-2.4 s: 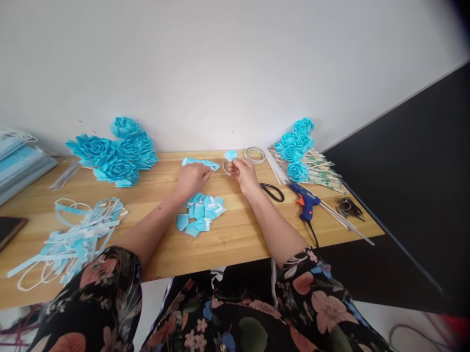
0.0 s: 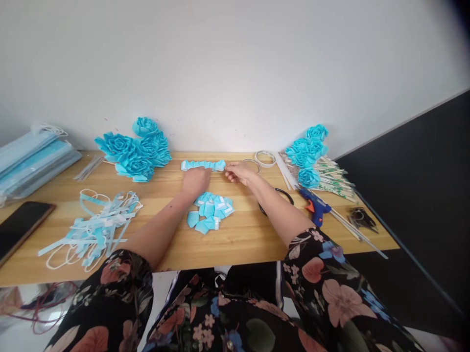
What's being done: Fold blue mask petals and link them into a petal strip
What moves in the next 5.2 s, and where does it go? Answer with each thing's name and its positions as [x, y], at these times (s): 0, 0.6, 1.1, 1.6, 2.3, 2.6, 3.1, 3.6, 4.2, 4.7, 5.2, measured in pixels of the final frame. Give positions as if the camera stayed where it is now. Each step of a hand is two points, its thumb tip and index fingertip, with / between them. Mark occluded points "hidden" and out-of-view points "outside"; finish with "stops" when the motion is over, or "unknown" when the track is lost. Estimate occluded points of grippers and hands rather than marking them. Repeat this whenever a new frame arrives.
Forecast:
left hand: [208, 173]/[207, 176] [209, 173]/[207, 176] [209, 173]/[208, 176] [209, 173]/[208, 176] [207, 172]/[213, 167] [210, 173]/[215, 169] [210, 174]/[214, 173] stops
right hand: [224, 169]/[226, 170] [223, 169]/[223, 171] [224, 169]/[223, 172] [229, 166]/[218, 163] [226, 167]/[215, 167] [227, 168]/[215, 167] [230, 164]/[217, 162] [228, 163]/[217, 159] [223, 165]/[215, 166] [222, 167]/[214, 166] [223, 165]/[213, 162]

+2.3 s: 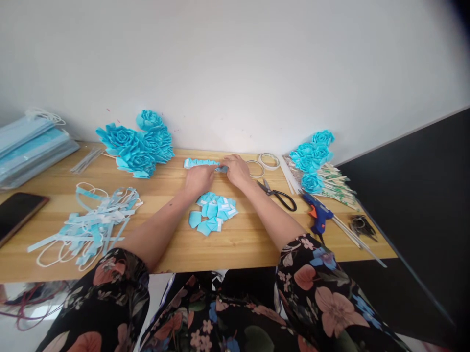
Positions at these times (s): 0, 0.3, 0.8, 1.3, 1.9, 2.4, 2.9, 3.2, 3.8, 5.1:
right hand: [230, 167]/[219, 167] [231, 168]/[218, 166] [234, 164]/[221, 161] [232, 163]/[221, 158] [227, 165]/[218, 166] [226, 166]/[217, 165] [227, 164]/[217, 162] [225, 167]/[216, 167] [235, 164]/[223, 154] [230, 166]/[217, 163]

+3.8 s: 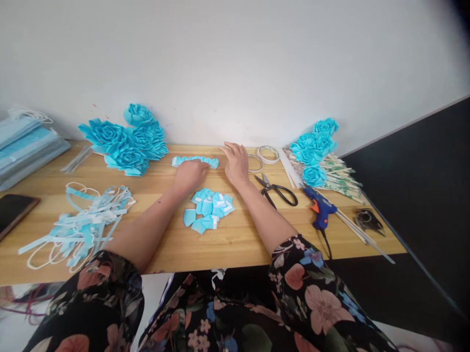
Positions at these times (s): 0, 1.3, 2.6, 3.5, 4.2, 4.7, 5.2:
linked blue petal strip: [195, 159] [196, 158] [192, 159] [185, 163] stops
folded blue mask petal: hidden hidden hidden [219, 205] [225, 175] [213, 160] [217, 168]
left hand: [204, 168]/[208, 167] [201, 165]/[206, 163] [202, 166]/[203, 166] [216, 168]/[214, 178] [224, 168]/[219, 182] [217, 162]/[215, 172] [217, 162]/[209, 174]
right hand: [231, 158]/[218, 148] [226, 161]/[212, 159] [230, 162]/[218, 149] [220, 211]/[212, 200] [232, 175]/[222, 171] [226, 162]/[220, 150] [221, 170]/[218, 160]

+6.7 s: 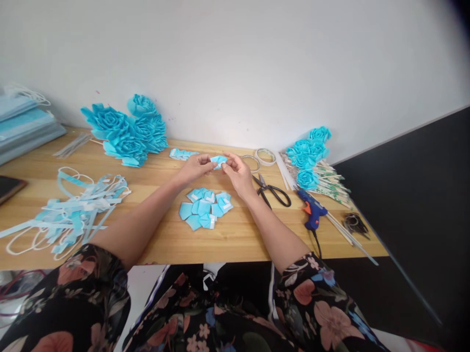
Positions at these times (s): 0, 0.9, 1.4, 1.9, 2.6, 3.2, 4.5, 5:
right hand: [223, 164]/[222, 154] [221, 165]/[221, 153] [222, 164]/[219, 163] [219, 166]/[216, 164] [221, 166]/[216, 165] [225, 163]/[219, 162] [219, 168]/[219, 154] [227, 159]/[225, 151]

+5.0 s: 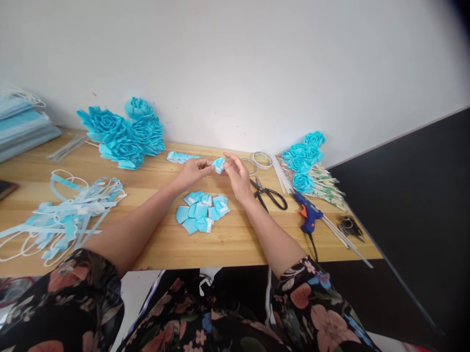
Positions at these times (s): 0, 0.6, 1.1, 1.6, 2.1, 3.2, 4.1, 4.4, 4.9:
left hand: [217, 168]/[214, 173] [220, 172]/[215, 176] [216, 163]/[210, 173] [217, 170]/[211, 174] [217, 169]/[210, 174] [218, 163]/[212, 168] [211, 159]/[207, 162] [215, 165]/[217, 166] [218, 166]/[217, 168]
right hand: [224, 163]/[223, 155] [225, 163]/[225, 155] [222, 165]/[223, 155] [226, 162]/[222, 155] [222, 165]/[222, 156] [219, 167]/[217, 170] stops

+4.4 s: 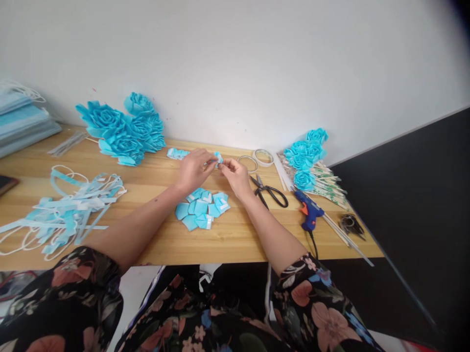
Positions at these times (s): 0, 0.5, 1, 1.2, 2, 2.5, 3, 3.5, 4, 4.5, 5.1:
small white tape backing: hidden hidden hidden hidden hidden hidden [214, 164] [200, 139] [86, 177] hidden hidden
left hand: [215, 162]/[217, 163] [218, 163]/[217, 165] [216, 163]/[214, 167] [216, 163]/[215, 166] [217, 163]/[215, 166] [215, 162]/[213, 168] [212, 161]/[214, 164] [196, 136]/[200, 138] [92, 178]/[83, 182] [104, 182]/[97, 175] [213, 161]/[207, 167]

